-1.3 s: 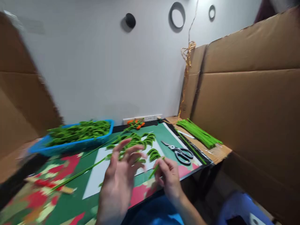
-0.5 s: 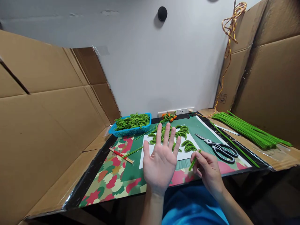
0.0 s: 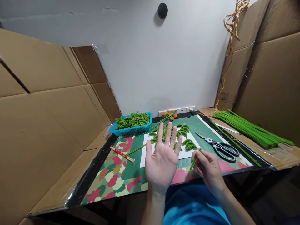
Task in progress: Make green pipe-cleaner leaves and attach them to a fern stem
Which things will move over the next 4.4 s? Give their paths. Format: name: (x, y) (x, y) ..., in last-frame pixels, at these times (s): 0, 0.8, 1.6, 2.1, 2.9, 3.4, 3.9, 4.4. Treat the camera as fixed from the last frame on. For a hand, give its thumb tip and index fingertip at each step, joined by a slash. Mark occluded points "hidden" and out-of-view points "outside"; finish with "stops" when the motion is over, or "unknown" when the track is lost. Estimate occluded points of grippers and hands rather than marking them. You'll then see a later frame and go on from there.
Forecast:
short green pipe-cleaner piece: (195, 161) (198, 160) (196, 154) (194, 152) (194, 159) (190, 156) (187, 154) (185, 155)
left hand: (151, 137)/(157, 123) (155, 143)/(161, 147) (195, 156)/(193, 169) (189, 153)/(190, 167) (199, 165)/(188, 143) (194, 161)/(192, 152) (188, 155)/(184, 150) (186, 154)/(186, 150)
right hand: (196, 151)/(192, 161) (198, 149)/(196, 160) (201, 147)/(196, 152) (198, 149)/(192, 148) (191, 152)/(187, 150) (188, 157)/(186, 161) (187, 158)/(185, 151) (188, 160)/(187, 160)

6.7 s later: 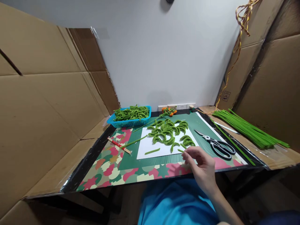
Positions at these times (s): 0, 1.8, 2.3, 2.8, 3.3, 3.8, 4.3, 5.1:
short green pipe-cleaner piece: (183, 152) (183, 154) (182, 153) (184, 152) (182, 150) (180, 150) (177, 154) (174, 154)
right hand: (185, 153)/(184, 154) (186, 156)/(185, 155) (184, 155)/(184, 155) (187, 152)/(187, 153) (186, 153)/(185, 152) (182, 154)/(179, 152) (181, 156)/(178, 158) (177, 157)/(174, 157)

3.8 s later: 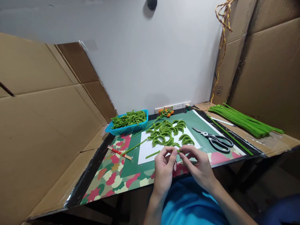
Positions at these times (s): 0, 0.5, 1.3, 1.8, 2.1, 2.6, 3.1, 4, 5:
short green pipe-cleaner piece: (179, 151) (176, 155) (174, 156) (175, 153) (176, 153) (176, 154) (181, 153) stops
left hand: (178, 149)/(177, 152) (175, 149)/(175, 153) (174, 148)/(174, 155) (176, 149)/(176, 155) (176, 150)/(176, 152) (175, 149)/(176, 151) (180, 151)/(182, 158) (183, 154)/(183, 156) (182, 156)/(182, 159)
right hand: (181, 154)/(179, 152) (181, 156)/(178, 158) (177, 158)/(174, 158) (181, 157)/(174, 160) (180, 157)/(174, 154) (182, 154)/(177, 144) (183, 154)/(180, 154) (183, 153)/(185, 157) (183, 155)/(184, 159)

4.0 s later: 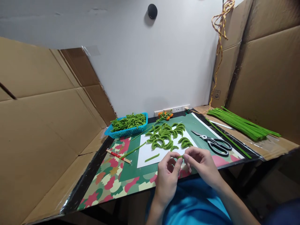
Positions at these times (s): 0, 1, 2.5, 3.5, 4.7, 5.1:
short green pipe-cleaner piece: (182, 156) (181, 157) (186, 160) (187, 164) (188, 165) (190, 166)
left hand: (182, 157)/(182, 159) (181, 159)/(182, 162) (182, 167)/(190, 167) (186, 164)/(186, 170) (186, 161)/(186, 169) (190, 164)/(189, 169)
right hand: (183, 156)/(184, 160) (182, 158)/(183, 161) (184, 159)/(189, 168) (190, 165)/(188, 169) (193, 166)/(189, 169) (194, 165)/(194, 173)

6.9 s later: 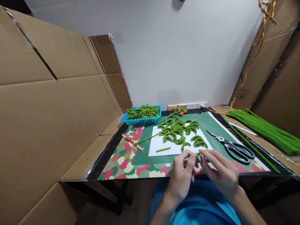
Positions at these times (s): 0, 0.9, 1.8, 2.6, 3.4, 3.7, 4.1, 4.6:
left hand: (195, 152)/(198, 164) (194, 154)/(191, 168) (194, 152)/(192, 166) (198, 155)/(194, 167) (198, 158)/(195, 173) (198, 158)/(195, 173) (199, 158)/(195, 173) (200, 159)/(199, 169)
right hand: (203, 156)/(198, 154) (198, 161)/(194, 157) (197, 158)/(193, 156) (197, 156)/(193, 157) (198, 160)/(193, 157) (198, 160)/(193, 157) (198, 160)/(193, 156) (204, 154)/(201, 155)

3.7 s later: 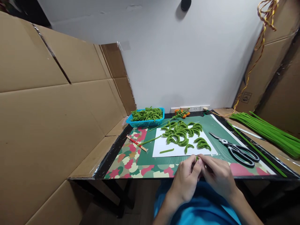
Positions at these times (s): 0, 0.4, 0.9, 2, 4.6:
short green pipe-cleaner piece: (197, 158) (197, 158) (205, 155) (202, 158) (137, 157)
left hand: (201, 158)/(199, 173) (202, 159)/(199, 173) (203, 160)/(203, 170) (198, 161)/(201, 167) (143, 150)/(143, 150)
right hand: (202, 161)/(197, 157) (201, 161)/(196, 157) (208, 154)/(204, 155) (206, 157)/(202, 159) unknown

